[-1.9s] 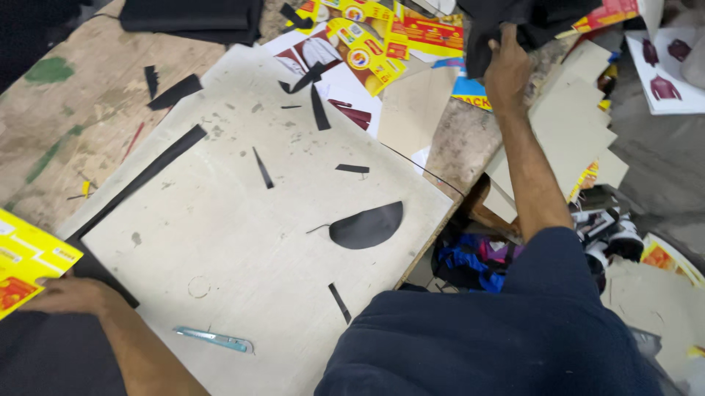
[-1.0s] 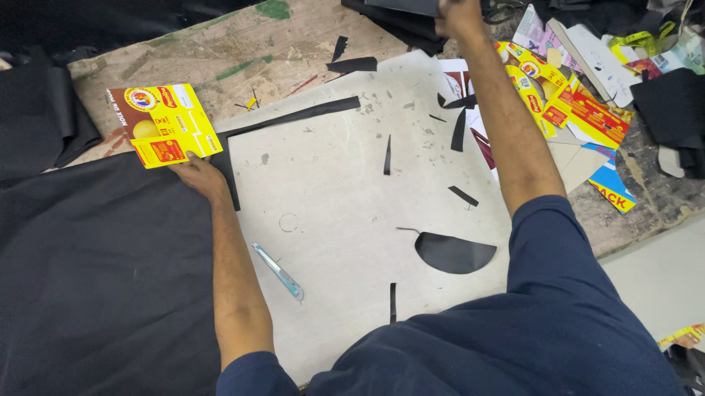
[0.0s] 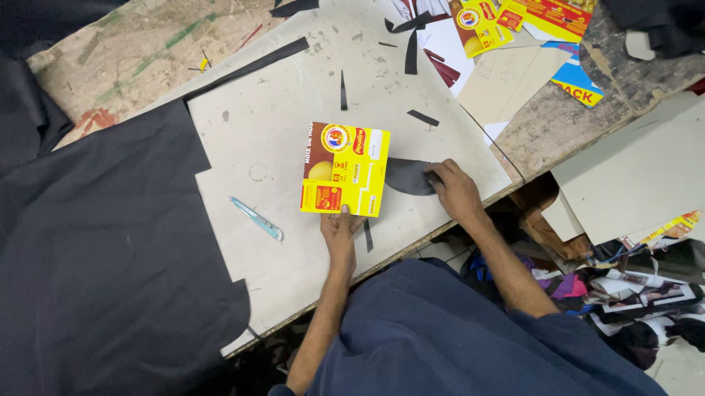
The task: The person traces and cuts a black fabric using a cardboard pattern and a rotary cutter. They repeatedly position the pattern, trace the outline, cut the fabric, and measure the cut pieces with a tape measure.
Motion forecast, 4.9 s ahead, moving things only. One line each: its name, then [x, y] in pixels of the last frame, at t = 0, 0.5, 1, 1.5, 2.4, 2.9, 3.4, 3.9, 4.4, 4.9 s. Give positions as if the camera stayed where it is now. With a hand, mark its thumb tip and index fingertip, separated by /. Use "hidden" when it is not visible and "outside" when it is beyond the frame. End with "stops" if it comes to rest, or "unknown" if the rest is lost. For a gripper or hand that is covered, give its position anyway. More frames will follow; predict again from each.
rectangular yellow cardboard pattern: [345, 169] [394, 200] [474, 26] stops
semicircular black fabric piece: [410, 177] [624, 185] stops
light blue utility knife: [257, 219] [257, 219] [257, 219] [240, 215] [169, 101] [240, 62] [506, 302] [521, 137] [518, 120] [516, 102]
long black fabric strip: [248, 68] [248, 68] [248, 68] [248, 68] [248, 68] [248, 68] [248, 68] outside outside [339, 36]
wide black fabric scrap: [294, 7] [294, 7] [294, 7] [294, 7] [294, 7] [294, 7] [294, 7] [294, 7] [304, 3] [361, 76]
tapered black fabric scrap: [411, 54] [411, 54] [411, 54] [411, 54] [411, 54] [411, 54] [411, 54] [411, 54] [410, 69] [411, 26]
curved black fabric scrap: [410, 23] [410, 23] [410, 23] [410, 23] [410, 23] [410, 23] [410, 23] [410, 23] [410, 23] [398, 33]
left hand: [344, 206]/[338, 192] [378, 241]/[377, 227] [352, 261]/[356, 251] [195, 199]/[191, 187] [202, 122]/[186, 89] [203, 122]/[185, 90] [193, 90]/[166, 68] [219, 9]/[219, 1] [304, 5]/outside [347, 69]/[347, 57]
right hand: [436, 187]/[433, 170] [446, 208]/[449, 185] [378, 189]/[371, 161] [257, 220]/[248, 211] [179, 103]/[172, 94] [252, 62]/[247, 61] [516, 311]/[519, 306] [525, 156]/[525, 135] [410, 72]/[404, 61] [417, 14]/[414, 9]

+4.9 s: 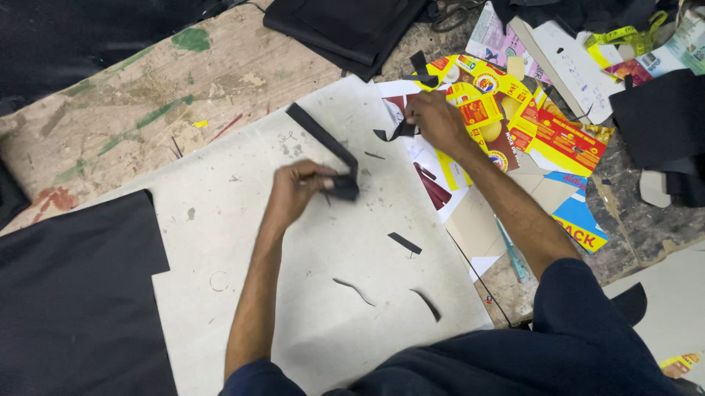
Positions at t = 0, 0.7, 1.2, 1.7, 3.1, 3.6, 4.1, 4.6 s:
large black fabric sheet: [77, 303] [77, 303] [77, 303] [77, 303] outside outside outside [194, 353]
long black fabric strip: [325, 137] [344, 180] [407, 284] hidden hidden hidden hidden hidden
wide black fabric scrap: [343, 189] [329, 212] [402, 350] hidden hidden hidden hidden hidden
tapered black fabric scrap: [405, 129] [376, 132] [364, 193] hidden hidden hidden hidden hidden
curved black fabric scrap: [391, 133] [382, 143] [370, 197] hidden hidden hidden hidden hidden
small black fabric scrap: [423, 69] [415, 119] [398, 172] hidden hidden hidden hidden hidden
left hand: [328, 180]/[329, 168] [327, 203]/[319, 193] [389, 347]/[393, 333] outside outside outside outside outside
right hand: [413, 115]/[410, 111] [380, 145]/[383, 128] [379, 201]/[373, 192] [460, 380]/[448, 352] outside outside outside [223, 341]/[233, 315]

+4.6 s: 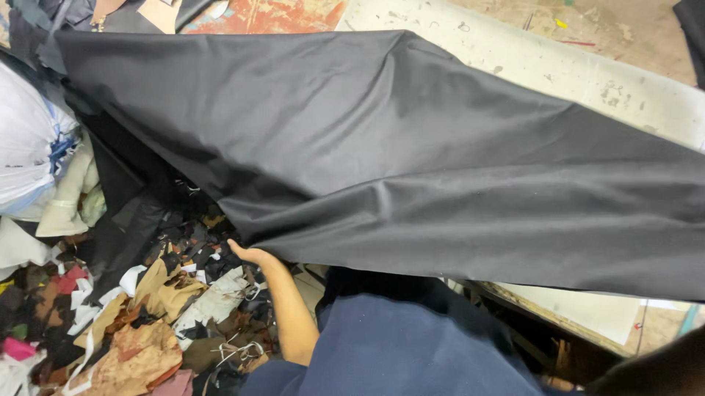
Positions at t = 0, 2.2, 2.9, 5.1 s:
large black fabric sheet: [374, 160] [476, 32] [397, 101] [508, 87]
right hand: [524, 155]/[529, 150] outside [548, 274]/[560, 279] [309, 163]/[309, 148]

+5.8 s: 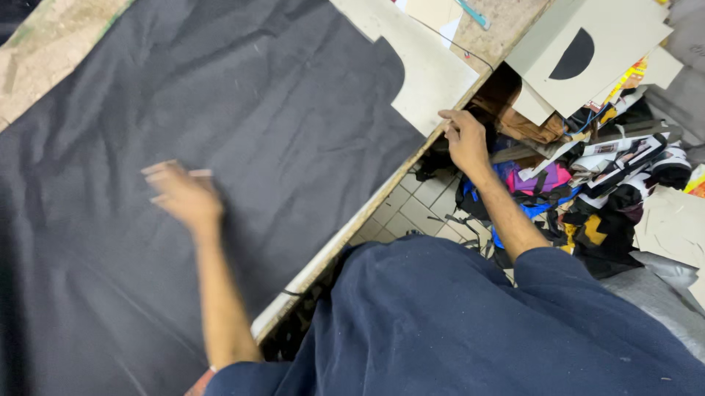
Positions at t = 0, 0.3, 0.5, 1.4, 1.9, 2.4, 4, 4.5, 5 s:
large black fabric sheet: [187, 154] [187, 154] [187, 154] [187, 154] [208, 17] outside [258, 186] stops
left hand: [204, 175]/[165, 167] [277, 192]/[238, 182] [251, 197]/[208, 195] [193, 30]/[156, 1] outside outside [457, 61]/[442, 44] [402, 132]/[390, 123] [337, 208]/[320, 211]
right hand: [446, 129]/[439, 114] [421, 133]/[422, 123] [403, 143]/[415, 131] [387, 126]/[384, 90] [390, 133]/[386, 96] [386, 100]/[380, 57] outside unknown

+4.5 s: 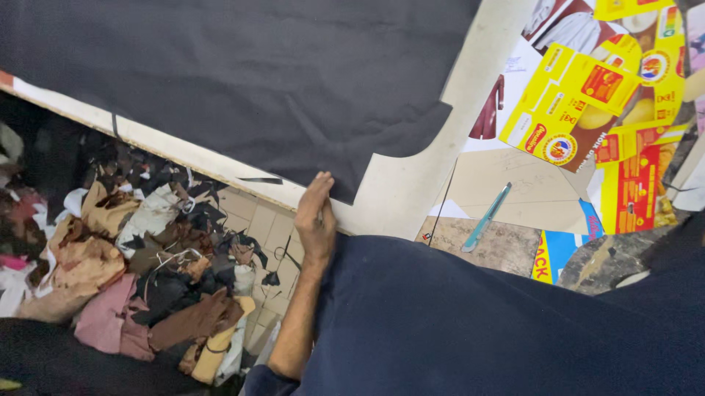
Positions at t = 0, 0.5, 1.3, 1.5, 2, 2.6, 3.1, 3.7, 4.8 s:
left hand: [326, 194]/[331, 179] [243, 146]/[233, 128] [254, 142]/[246, 124] [200, 114]/[189, 96] [123, 90]/[109, 71] [273, 160]/[270, 133] [271, 161]/[269, 147] stops

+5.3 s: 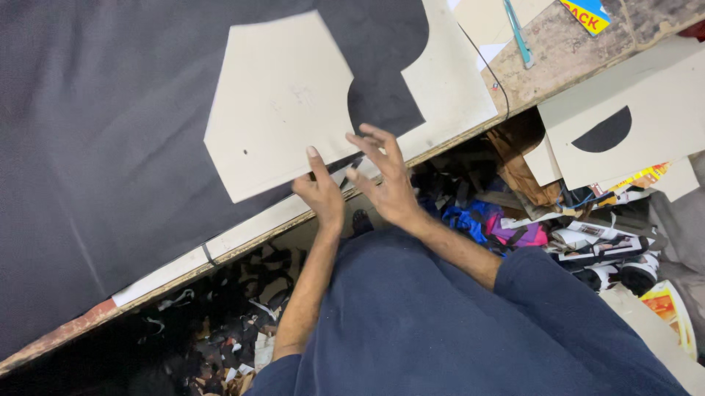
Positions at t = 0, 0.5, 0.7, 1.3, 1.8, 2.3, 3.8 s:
curved-notch cardboard pattern, yellow with plain back: [281, 105] [352, 90] [348, 99] [350, 97] [350, 94] [343, 37] [352, 98]
left hand: [314, 149]/[322, 141] [340, 168]/[328, 148] [326, 180]/[302, 143] [331, 179]/[310, 151] [329, 173]/[310, 145] [319, 113]/[299, 82] [329, 179]/[321, 161]
right hand: [353, 173]/[355, 140] [394, 126]/[396, 102] [392, 128]/[394, 105] [411, 131]/[409, 123] [415, 128]/[409, 117] [416, 88]/[423, 43] [426, 151]/[422, 110]

